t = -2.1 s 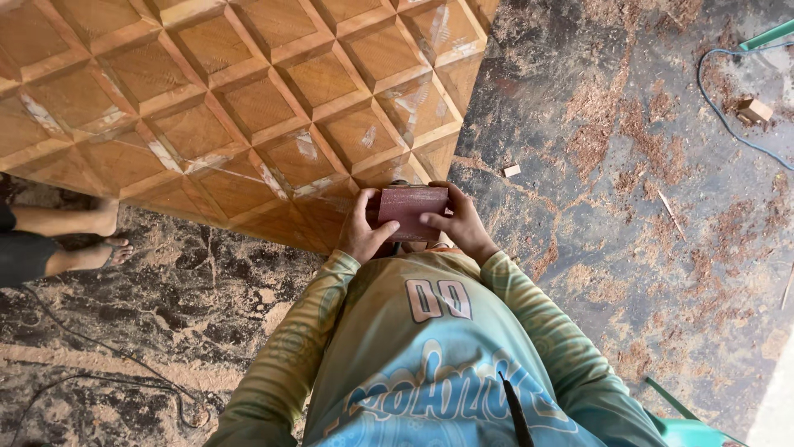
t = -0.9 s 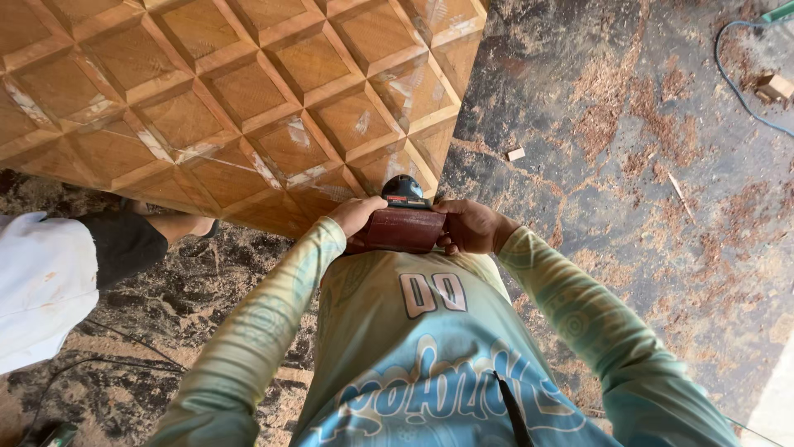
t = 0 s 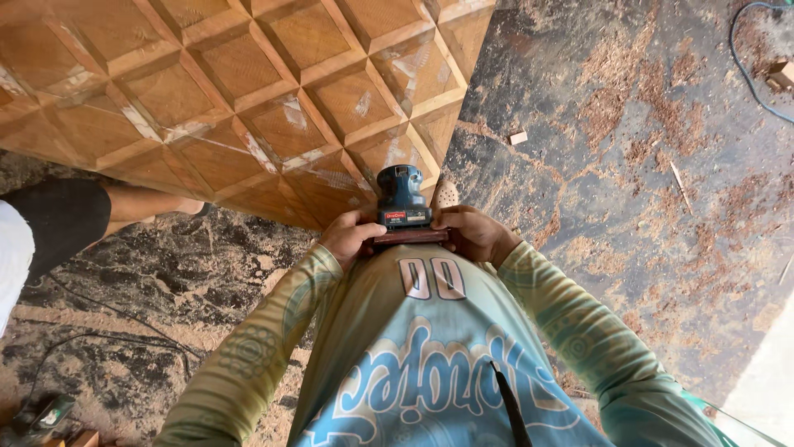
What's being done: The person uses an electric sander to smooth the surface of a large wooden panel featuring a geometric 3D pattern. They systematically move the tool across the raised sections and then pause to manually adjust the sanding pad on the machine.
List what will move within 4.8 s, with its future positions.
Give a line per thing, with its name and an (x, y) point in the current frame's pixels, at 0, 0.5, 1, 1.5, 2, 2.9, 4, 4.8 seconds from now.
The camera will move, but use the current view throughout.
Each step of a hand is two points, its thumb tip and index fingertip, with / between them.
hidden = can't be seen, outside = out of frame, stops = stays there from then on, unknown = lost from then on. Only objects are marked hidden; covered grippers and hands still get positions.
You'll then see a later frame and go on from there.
blue electric palm sander: (402, 199) (402, 199) (397, 197) (396, 186) (395, 172) (374, 145) stops
dark red sandpaper sheet: (408, 236) (408, 237) (401, 235) (401, 222) (396, 205) (396, 187) (394, 168) (384, 176)
left hand: (380, 227)/(386, 222) (383, 231)/(379, 221) (378, 229)/(372, 216) (372, 216)/(370, 201) (375, 195)/(368, 177) (382, 176)/(387, 171) (365, 145)/(372, 145) (360, 147)/(369, 153)
right hand: (438, 221)/(437, 223) (429, 227)/(436, 219) (422, 226)/(433, 218) (427, 211)/(433, 205) (429, 199)/(434, 193) (408, 197)/(405, 189) (368, 128)/(367, 128) (359, 145)/(360, 144)

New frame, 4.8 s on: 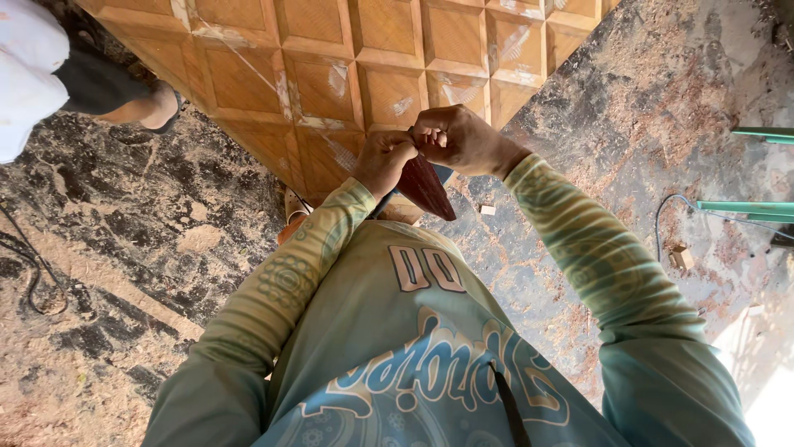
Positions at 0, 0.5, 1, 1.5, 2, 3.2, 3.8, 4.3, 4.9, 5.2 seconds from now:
dark red sandpaper sheet: (423, 185) (436, 184) (437, 183) (432, 173) (440, 182) stops
left hand: (414, 149)/(417, 158) (426, 153)/(425, 161) (422, 151)/(425, 158) (413, 143)/(418, 147) (423, 155)/(425, 156) (423, 156)/(423, 155) (418, 153)/(422, 152) (420, 167)/(423, 160) (424, 164)/(423, 166) (421, 160)/(422, 164)
right hand: (419, 147)/(420, 147) (435, 148)/(429, 140) (430, 150)/(425, 150) (457, 120)/(448, 116) (427, 149)/(430, 148) (428, 152)/(423, 144) (425, 156)/(426, 153) (449, 148)/(443, 150) (432, 160)/(429, 162) (432, 165)/(431, 159)

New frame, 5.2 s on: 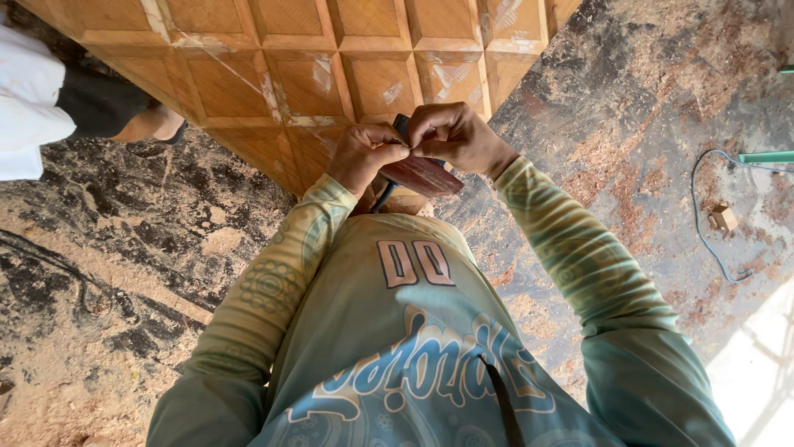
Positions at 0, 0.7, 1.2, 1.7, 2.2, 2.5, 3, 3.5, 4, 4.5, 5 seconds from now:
dark red sandpaper sheet: (422, 174) (421, 174) (422, 183) (416, 174) (429, 183) (424, 185) (417, 177) (418, 187) (415, 187) (410, 184) (425, 193)
left hand: (404, 151)/(407, 155) (410, 162)/(410, 159) (415, 171)/(416, 167) (406, 165)/(402, 167) (420, 174)/(421, 168) (418, 173)/(419, 171) (408, 167)/(410, 164) (410, 173)/(412, 172) (406, 173)/(409, 169) (403, 172)/(405, 171) (416, 185)/(415, 180)
right hand: (414, 156)/(413, 150) (466, 122)/(449, 128) (412, 159)/(414, 156) (439, 151)/(442, 154) (432, 160)/(425, 156) (422, 163)/(422, 162) (467, 143)/(460, 150) (418, 168)/(418, 163) (413, 170)/(416, 164) (441, 153)/(442, 153) (425, 180)/(427, 173)

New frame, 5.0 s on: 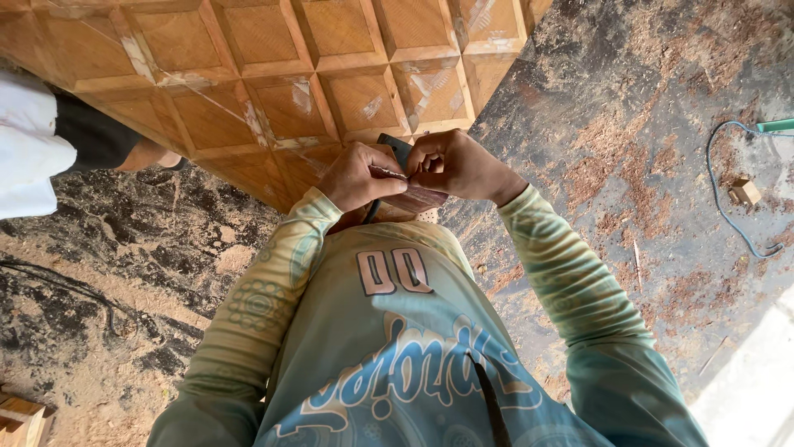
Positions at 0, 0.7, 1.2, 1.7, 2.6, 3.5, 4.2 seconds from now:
blue electric palm sander: (399, 151) (399, 151) (413, 158) (420, 172) (408, 162) (402, 155) (402, 134)
dark red sandpaper sheet: (412, 195) (404, 193) (414, 162) (413, 173) (403, 199) (393, 208) (398, 191)
left hand: (402, 188)/(402, 183) (393, 179)/(396, 177) (414, 148)/(404, 140) (404, 188)/(396, 141) (380, 189)/(383, 163) (369, 195)/(379, 170) (380, 188)/(377, 166)
right hand: (409, 182)/(410, 176) (410, 176)/(411, 173) (403, 195)/(441, 130) (413, 195)/(455, 146) (404, 213)/(418, 183) (416, 206)/(423, 191) (408, 208)/(425, 184)

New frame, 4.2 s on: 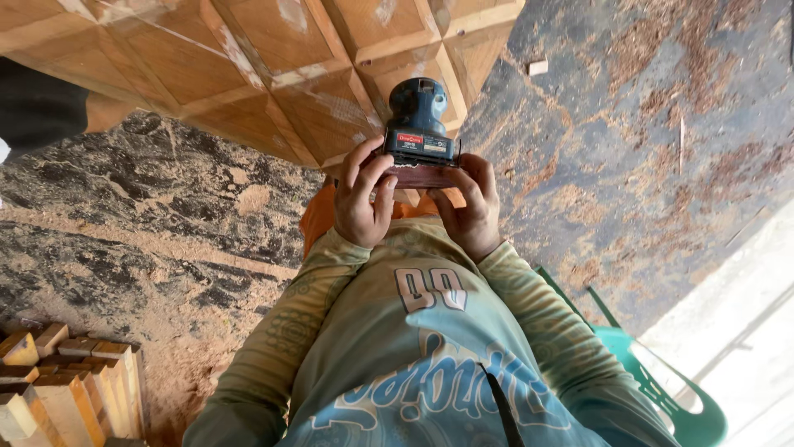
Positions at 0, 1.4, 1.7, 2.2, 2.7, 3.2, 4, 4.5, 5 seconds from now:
blue electric palm sander: (419, 125) (410, 136) (413, 139) (412, 130) (412, 131) (410, 132) (409, 117) (406, 115) (407, 109)
dark red sandpaper sheet: (416, 176) (411, 182) (413, 185) (415, 180) (411, 182) (414, 177) (406, 167) (406, 158) (406, 153)
left hand: (393, 176)/(387, 153) (398, 189)/(391, 172) (399, 190)/(402, 173) (394, 180)/(406, 170) (392, 179)/(403, 170) (393, 177)/(395, 165) (399, 183)/(399, 143) (400, 175)/(385, 126) (405, 152)/(388, 107)
right hand: (429, 189)/(449, 163) (426, 203)/(431, 173) (431, 195)/(429, 174) (430, 192)/(428, 170) (427, 199)/(421, 174) (429, 182)/(431, 167) (433, 159)/(433, 153) (405, 176)/(436, 138) (405, 170)/(433, 140)

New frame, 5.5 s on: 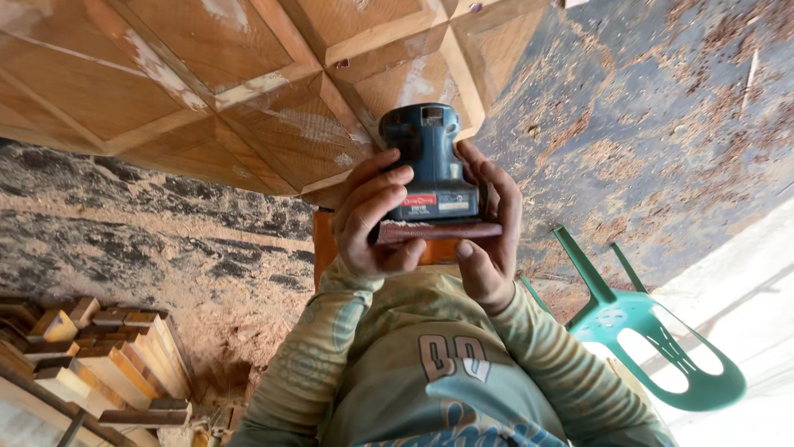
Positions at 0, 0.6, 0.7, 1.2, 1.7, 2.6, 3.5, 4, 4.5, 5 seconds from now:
blue electric palm sander: (424, 168) (423, 152) (422, 151) (420, 152) (416, 148) (414, 145) (415, 143) (415, 144) (407, 135) (414, 141)
dark red sandpaper sheet: (437, 231) (408, 221) (409, 222) (401, 222) (398, 224) (404, 214) (405, 212) (407, 210) (410, 197) (414, 202)
left hand: (420, 235)/(394, 187) (432, 222)/(404, 174) (430, 217)/(403, 176) (428, 222)/(408, 177) (432, 223)/(406, 178) (415, 220)/(389, 170) (414, 218)/(393, 170) (409, 216)/(386, 169) (405, 201)/(376, 158) (409, 199)/(378, 154)
right hand: (459, 245)/(483, 169) (429, 234)/(411, 210) (432, 234)/(410, 213) (423, 232)/(400, 212) (421, 231)/(396, 209) (424, 222)/(431, 208) (417, 226)/(421, 208) (421, 221)/(443, 208) (421, 220)/(456, 168) (421, 223)/(462, 194)

